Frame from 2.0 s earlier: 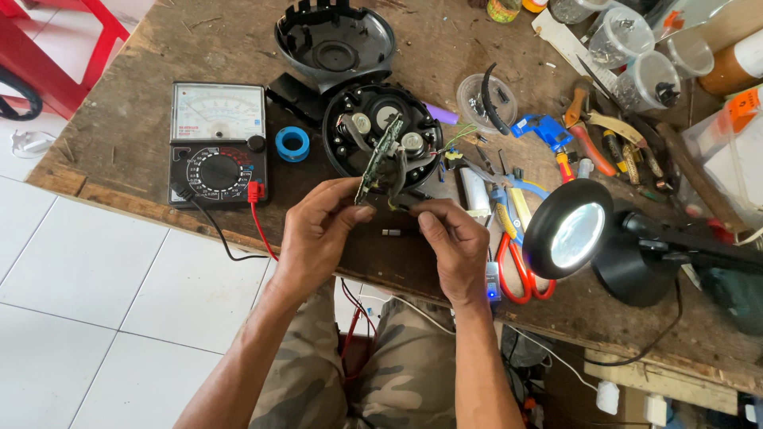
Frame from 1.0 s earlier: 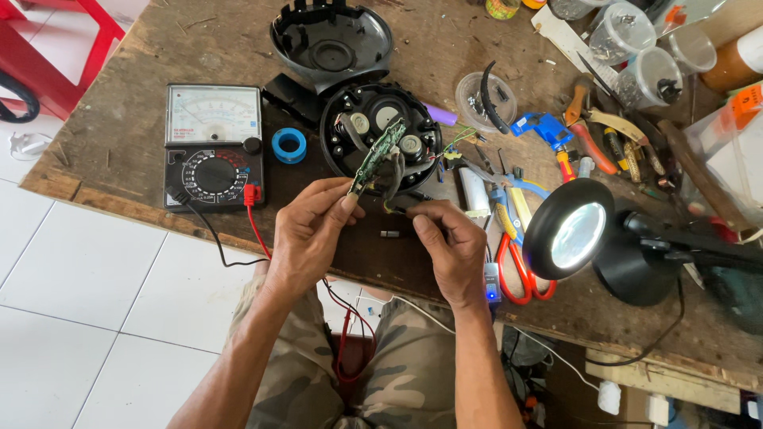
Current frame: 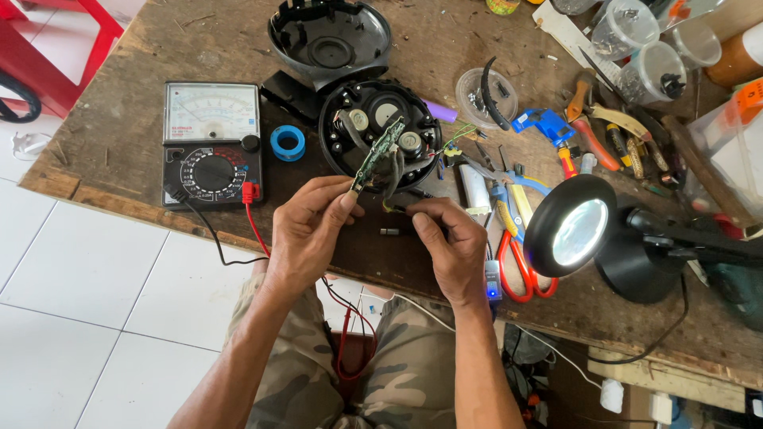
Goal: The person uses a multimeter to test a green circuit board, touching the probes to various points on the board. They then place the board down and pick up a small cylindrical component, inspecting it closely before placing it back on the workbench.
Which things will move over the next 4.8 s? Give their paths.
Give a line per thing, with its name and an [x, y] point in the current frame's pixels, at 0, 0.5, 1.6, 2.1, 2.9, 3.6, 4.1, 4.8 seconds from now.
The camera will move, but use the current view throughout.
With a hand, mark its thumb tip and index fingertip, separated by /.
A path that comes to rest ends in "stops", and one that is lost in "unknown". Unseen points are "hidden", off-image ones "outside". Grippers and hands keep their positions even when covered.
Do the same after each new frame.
multi-head USB cable with blue LED: [492, 278] [491, 277] [491, 278] [488, 280] [496, 269] [497, 265] [495, 266] [484, 239]
left hand: [350, 195]/[359, 183] [352, 196]/[357, 179] [351, 198]/[358, 179] [366, 208]/[360, 176] [356, 213]/[341, 177] [362, 210]/[348, 173] [356, 203]/[355, 182] [365, 212]/[363, 169]
right hand: [418, 213]/[409, 211] [418, 214]/[409, 211] [416, 213]/[408, 211] [413, 214]/[405, 211] [412, 215]/[406, 212] [410, 214]/[404, 212] [411, 212]/[404, 209] [495, 106]/[500, 97]

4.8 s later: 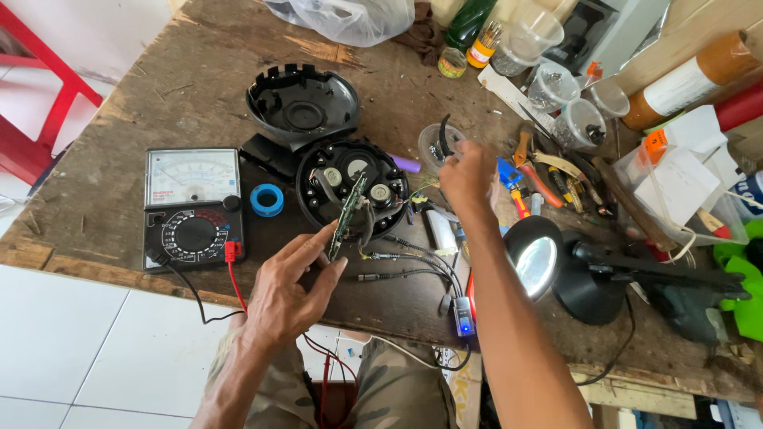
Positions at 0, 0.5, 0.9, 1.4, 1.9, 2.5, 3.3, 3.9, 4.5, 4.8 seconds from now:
curved black plastic strip: [444, 135] [462, 120] [422, 187] [392, 211] [377, 212] [379, 217] [388, 224] stops
right hand: [451, 157]/[455, 149] [463, 152]/[465, 145] [407, 229]/[402, 218] [379, 256]/[374, 244] [365, 258]/[363, 250] [367, 254]/[358, 250] [371, 261]/[363, 253] [361, 269]/[358, 264] stops

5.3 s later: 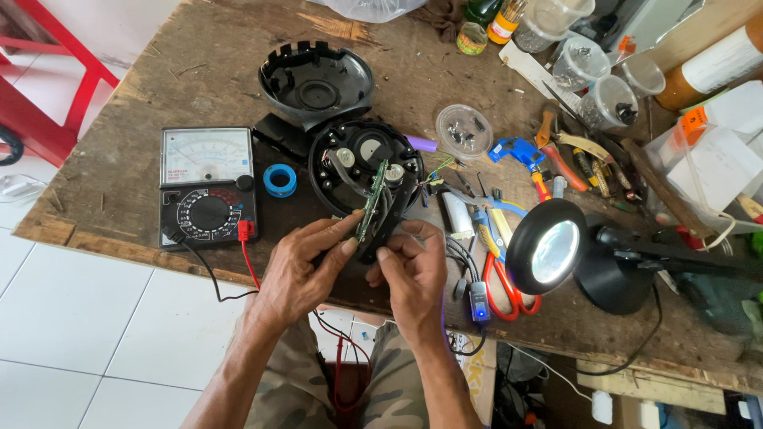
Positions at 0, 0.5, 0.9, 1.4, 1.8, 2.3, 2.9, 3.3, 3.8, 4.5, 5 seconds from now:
curved black plastic strip: [397, 211] [395, 210] [394, 210] [394, 210] [400, 210] [404, 210] [421, 216] [459, 201] [460, 188] stops
left hand: [358, 242]/[366, 211] [360, 242]/[366, 212] [359, 240]/[366, 213] [358, 238]/[366, 211] [354, 240]/[364, 214] [366, 254]/[364, 215] [354, 243]/[357, 210] [345, 234]/[353, 209] [334, 236]/[341, 210] [343, 328]/[338, 289] [263, 360]/[257, 327]
right hand: [381, 252]/[402, 223] [362, 251]/[358, 247] [362, 249]/[359, 247] [364, 250]/[357, 248] [373, 254]/[369, 247] [380, 254]/[377, 250] [409, 252]/[405, 239] [449, 223]/[446, 206] [439, 271]/[447, 239] [403, 386]/[395, 374] [391, 366]/[386, 356]

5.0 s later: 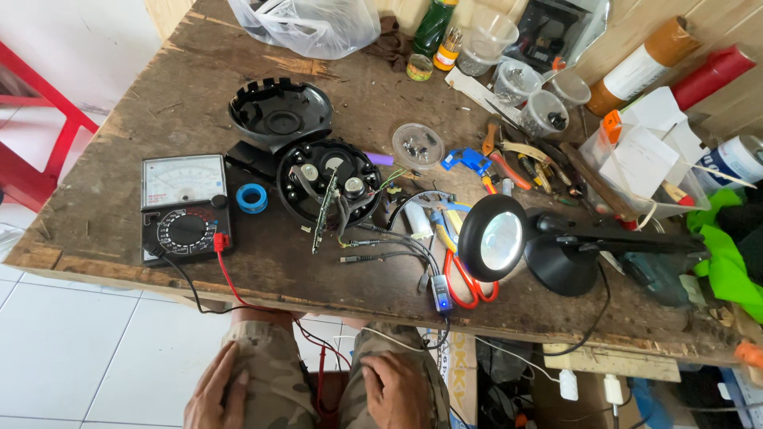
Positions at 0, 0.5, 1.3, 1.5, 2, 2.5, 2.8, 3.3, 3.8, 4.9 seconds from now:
left hand: [243, 377]/[236, 345] [239, 311]/[254, 295] [284, 350]/[251, 312] [284, 366]/[263, 321] [280, 354]/[258, 317] [275, 333]/[260, 310] [278, 334]/[263, 320] [279, 356]/[285, 342] [300, 238]/[300, 217] [291, 233]/[310, 219]
right hand: [367, 370]/[362, 361] [368, 351]/[381, 318] [363, 355]/[370, 316] [363, 362]/[368, 319] [363, 367]/[366, 319] [365, 368]/[372, 325] [372, 365]/[379, 325] [368, 374]/[371, 339] [322, 255]/[319, 250] [349, 229]/[348, 222]

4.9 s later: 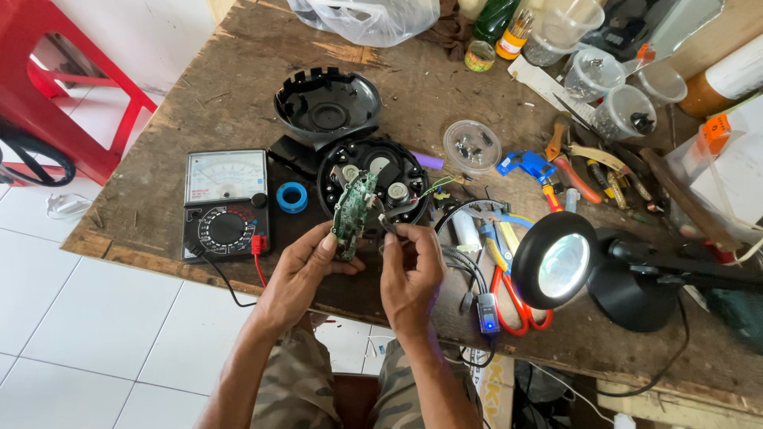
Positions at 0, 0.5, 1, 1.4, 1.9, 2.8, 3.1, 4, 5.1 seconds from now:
green circuit board: [353, 212] [352, 213] [354, 213] [355, 212] [359, 213] [363, 215] [368, 216] [372, 213] [381, 225]
left hand: [332, 236]/[352, 220] [329, 233]/[351, 217] [334, 234]/[352, 218] [336, 236]/[354, 219] [339, 237]/[355, 221] [345, 246]/[360, 228] [350, 248]/[365, 231] [356, 249]/[365, 222] [375, 271]/[363, 230]
right hand: [394, 234]/[393, 227] [396, 239]/[392, 224] [383, 240]/[380, 231] [376, 239]/[373, 236] [373, 240]/[371, 237] [372, 239]/[370, 240] [373, 239]/[369, 242] [372, 242]/[372, 237] [380, 248]/[378, 250]

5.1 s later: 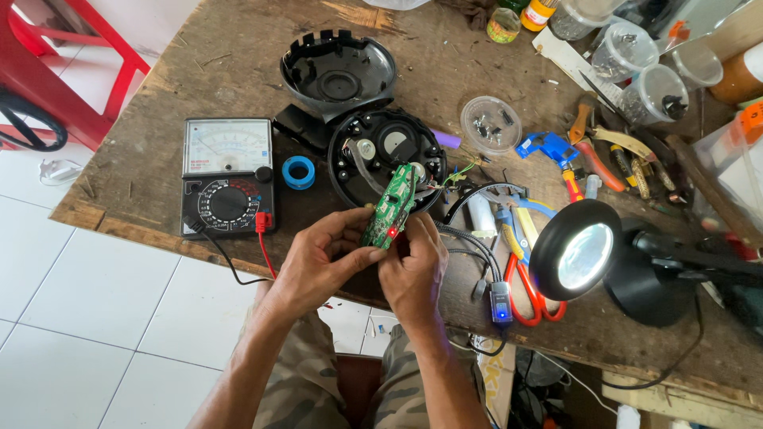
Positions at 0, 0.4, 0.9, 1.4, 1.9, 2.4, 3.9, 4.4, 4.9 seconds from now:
green circuit board: [392, 206] [394, 207] [394, 207] [393, 207] [382, 194] stops
left hand: [386, 256]/[374, 211] [384, 256]/[371, 210] [384, 255]/[371, 211] [384, 255]/[370, 211] [369, 231]/[373, 208] stops
right hand: [391, 231]/[390, 233] [390, 231]/[385, 233] [388, 232]/[387, 233] [387, 232]/[389, 235] [380, 226]/[382, 220] stops

